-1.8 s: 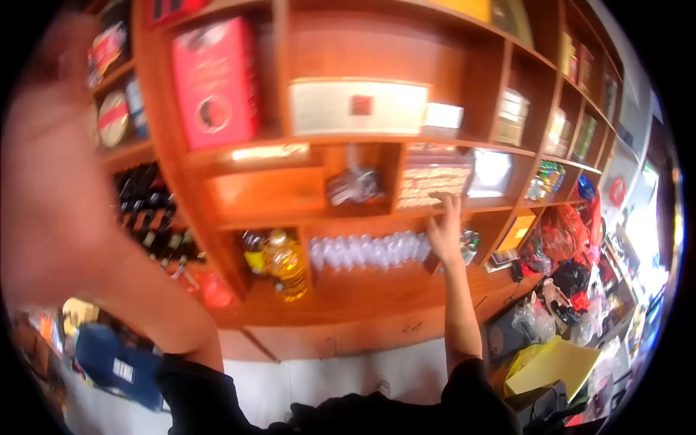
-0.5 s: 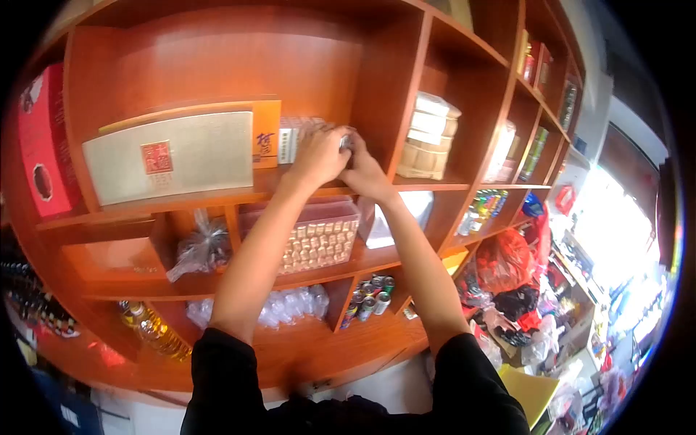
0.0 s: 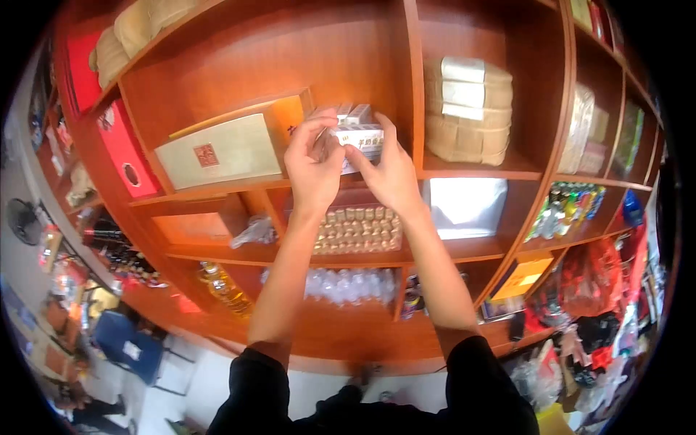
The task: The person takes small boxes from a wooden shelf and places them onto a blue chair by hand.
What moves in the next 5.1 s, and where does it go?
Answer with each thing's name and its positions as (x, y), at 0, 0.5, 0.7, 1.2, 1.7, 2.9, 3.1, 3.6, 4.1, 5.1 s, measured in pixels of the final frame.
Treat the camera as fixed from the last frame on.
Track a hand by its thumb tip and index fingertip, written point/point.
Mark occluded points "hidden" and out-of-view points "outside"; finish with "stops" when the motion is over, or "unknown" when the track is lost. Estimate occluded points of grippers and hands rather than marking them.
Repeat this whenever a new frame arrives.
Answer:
white goat milk soap box: (358, 146) (175, 254) (85, 328) hidden (67, 341) (126, 355) (111, 353) (124, 358) (111, 340) (135, 354)
left hand: (335, 139)/(336, 119) (160, 248)/(162, 240) (71, 330)/(74, 324) unknown
right hand: (355, 150)/(380, 121) (181, 241)/(197, 197) (81, 321)/(81, 291) unknown

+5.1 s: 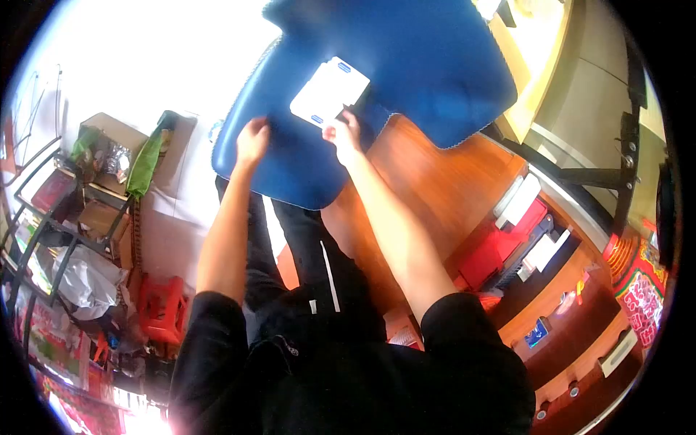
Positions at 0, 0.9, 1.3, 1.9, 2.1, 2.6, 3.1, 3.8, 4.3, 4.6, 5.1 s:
right hand: (329, 121)/(334, 113) (322, 306)/(323, 301) (311, 327)/(319, 318) (261, 336)/(267, 335) (254, 366)/(261, 365) (232, 383)/(233, 382) (241, 396)/(243, 395) outside outside outside outside

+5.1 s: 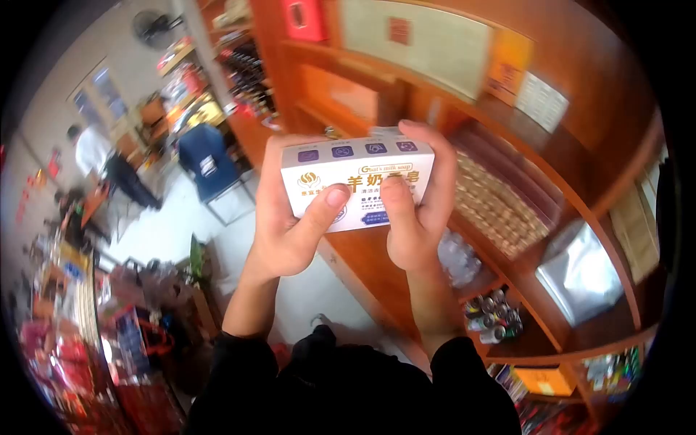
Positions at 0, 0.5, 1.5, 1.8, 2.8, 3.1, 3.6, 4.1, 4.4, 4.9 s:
white goat milk soap box: (357, 183) (231, 300) (195, 259) (208, 213) (183, 192) (187, 180) (205, 182) (208, 169) stops
left hand: (344, 189)/(322, 146) (220, 300)/(219, 294) (186, 259)/(194, 259) (193, 203)/(194, 203) (183, 195)/(189, 190) (178, 181)/(178, 184) (197, 182)/(200, 186) (203, 168)/(205, 172) (200, 180)/(203, 182) (191, 200)/(194, 203)
right hand: (381, 186)/(409, 129) (229, 297)/(227, 282) (189, 246)/(186, 245) (211, 205)/(210, 212) (173, 184)/(170, 180) (186, 174)/(189, 172) (204, 177)/(207, 178) (208, 167)/(211, 165) (209, 167)/(214, 171) (206, 164)/(207, 168)

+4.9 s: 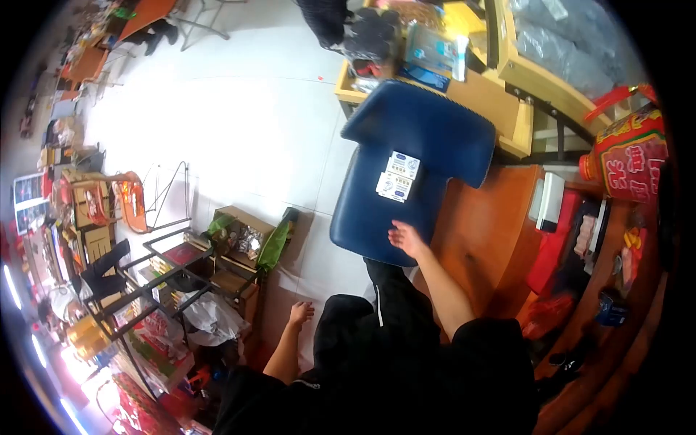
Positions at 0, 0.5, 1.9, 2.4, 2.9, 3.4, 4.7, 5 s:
left hand: (311, 303)/(313, 305) (291, 306)/(295, 302) (375, 408)/(374, 406) outside outside outside outside outside
right hand: (399, 224)/(393, 222) (366, 245)/(367, 236) (369, 433)/(371, 430) outside outside outside outside outside

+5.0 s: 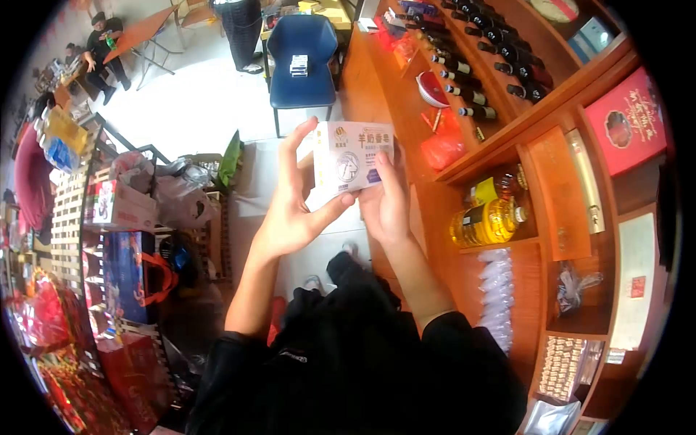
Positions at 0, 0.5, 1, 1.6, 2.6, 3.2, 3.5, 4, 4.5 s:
white goat milk soap box: (355, 156) (372, 68) (349, 28) (288, 38) (298, 66) stops
left hand: (351, 197)/(313, 121) (382, 70)/(366, 30) (353, 8)/(342, 2) (275, 27)/(277, 31) (290, 52)/(289, 55) (297, 58)/(293, 61) (280, 76)/(281, 82) (257, 116)/(258, 120) (251, 102)/(251, 107)
right hand: (385, 154)/(383, 132) (403, 67)/(420, 58) (371, 22)/(387, 4) (294, 23)/(295, 11) (304, 53)/(305, 56) (301, 60)/(304, 57) (310, 73)/(314, 69) (342, 80)/(341, 79) (339, 105)/(337, 105)

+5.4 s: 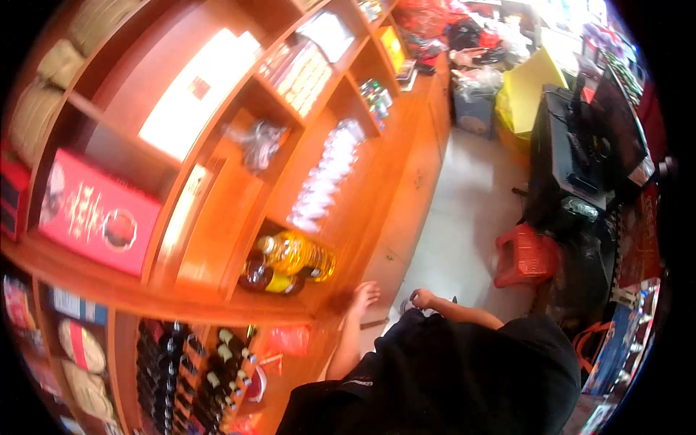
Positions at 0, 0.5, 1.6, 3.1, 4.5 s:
white goat milk soap box: hidden hidden (255, 30) (345, 431) outside
left hand: (371, 285)/(375, 284) (387, 211)/(392, 211) (269, 31)/(250, 24) outside outside
right hand: (414, 303)/(411, 301) (414, 205)/(412, 203) (249, 24)/(242, 25) (330, 419)/(322, 422) outside

